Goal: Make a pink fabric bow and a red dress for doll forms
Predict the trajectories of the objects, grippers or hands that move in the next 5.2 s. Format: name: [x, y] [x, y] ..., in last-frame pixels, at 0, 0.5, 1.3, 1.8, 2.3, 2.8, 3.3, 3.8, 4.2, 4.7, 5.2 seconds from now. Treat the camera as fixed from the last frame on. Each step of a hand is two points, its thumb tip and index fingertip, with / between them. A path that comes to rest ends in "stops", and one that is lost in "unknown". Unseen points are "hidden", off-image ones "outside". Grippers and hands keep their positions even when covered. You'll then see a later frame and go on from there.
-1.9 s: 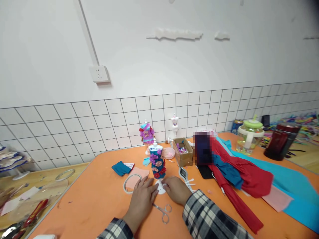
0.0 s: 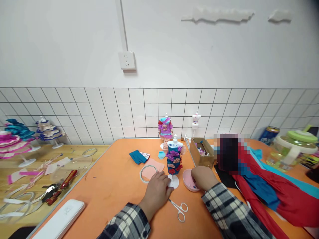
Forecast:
left hand: [172, 189]/[172, 187] [174, 190]/[172, 187] [172, 187]/[171, 186] [171, 187]/[169, 182] [171, 184]/[170, 181] [172, 185]/[170, 181] [170, 182]/[169, 181] [180, 194]/[179, 192] [179, 189]/[180, 196] [180, 189]/[180, 201] [175, 183]/[181, 197]
right hand: [199, 181]/[196, 181] [199, 180]/[195, 180] [199, 179]/[194, 181] [200, 185]/[196, 185] [198, 187]/[194, 187] [192, 177]/[189, 179] [197, 180]/[195, 180] [187, 185]/[182, 181] [184, 190]/[181, 190] [184, 196]/[180, 194] [185, 190]/[183, 188]

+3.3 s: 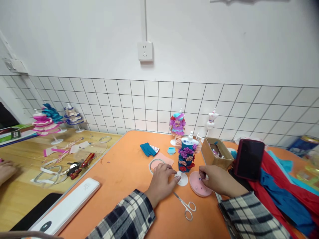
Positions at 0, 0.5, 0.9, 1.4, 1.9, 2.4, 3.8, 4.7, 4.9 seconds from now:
left hand: [179, 176]/[178, 175] [189, 190]/[188, 188] [188, 185]/[189, 192] [190, 185]/[188, 196] [184, 178]/[189, 193] [183, 180]/[188, 187] [177, 190]/[179, 189] [182, 184]/[181, 187] [184, 186]/[183, 190]
right hand: [208, 180]/[205, 179] [198, 183]/[192, 177] [194, 187]/[190, 186] [193, 193]/[189, 190] [195, 187]/[193, 184] [196, 190]/[194, 187] [203, 195]/[199, 191] [196, 207]/[189, 191] [197, 204]/[192, 191]

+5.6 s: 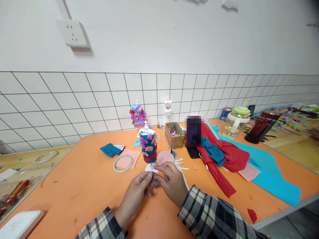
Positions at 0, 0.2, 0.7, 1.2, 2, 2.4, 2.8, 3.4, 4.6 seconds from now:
left hand: [154, 173]/[157, 179] [155, 177]/[158, 179] [155, 178]/[158, 179] [155, 183]/[155, 186] [154, 181]/[157, 178] [153, 183]/[158, 173] [153, 184]/[158, 173] [154, 185]/[158, 177] [154, 185]/[158, 176]
right hand: [157, 176]/[153, 172] [158, 176]/[154, 176] [159, 179]/[155, 178] [157, 183]/[155, 185] [154, 149]/[153, 150] [156, 136]/[153, 135] [155, 138]/[152, 136] [153, 139]/[149, 136] [153, 137]/[152, 138]

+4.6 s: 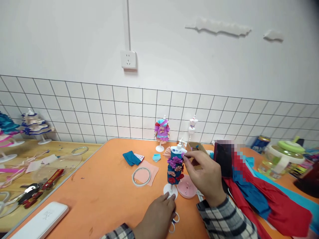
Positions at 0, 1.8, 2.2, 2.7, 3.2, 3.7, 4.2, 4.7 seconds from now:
left hand: [173, 212]/[178, 202] [174, 202]/[177, 206] [171, 199]/[172, 202] [174, 200]/[178, 202] [171, 205]/[175, 192] [171, 211]/[172, 192] [173, 213]/[176, 197] [176, 216]/[177, 197]
right hand: [186, 158]/[185, 158] [186, 214]/[183, 209] [174, 199]/[172, 200] [178, 201]/[176, 200] [187, 174]/[186, 175] [185, 164]/[183, 164] [186, 161]/[184, 161] [185, 160]/[183, 157]

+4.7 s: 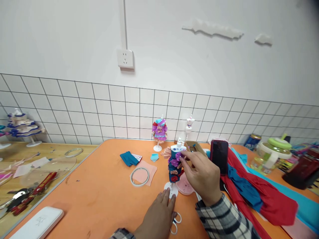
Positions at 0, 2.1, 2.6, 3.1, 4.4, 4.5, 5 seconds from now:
doll form with teal flowered dress: [175, 166] [167, 161] stops
left hand: [175, 214]/[176, 196] [171, 204]/[169, 192] stops
right hand: [184, 159]/[181, 156] [189, 177]/[186, 177] [189, 179]/[186, 176] [189, 184]/[185, 185] [188, 181]/[187, 182] stops

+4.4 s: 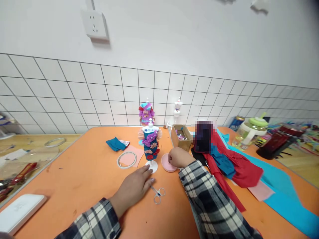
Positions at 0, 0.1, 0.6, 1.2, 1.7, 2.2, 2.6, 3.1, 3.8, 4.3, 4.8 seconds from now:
left hand: [152, 178]/[152, 172] [152, 179]/[152, 172] [151, 179]/[152, 172] [152, 180]/[152, 173] [152, 180]/[152, 172] [152, 180]/[152, 171] [152, 181]/[153, 172] [157, 185]/[157, 172] [161, 190]/[157, 171] stops
right hand: [171, 160]/[170, 161] [171, 162]/[170, 162] [170, 161]/[169, 161] [167, 162]/[169, 161] [172, 161]/[169, 160] [171, 162]/[169, 162] [169, 159]/[169, 161] [156, 150]/[154, 148] [154, 149]/[155, 147] [154, 145]/[154, 145] [154, 145]/[156, 146]

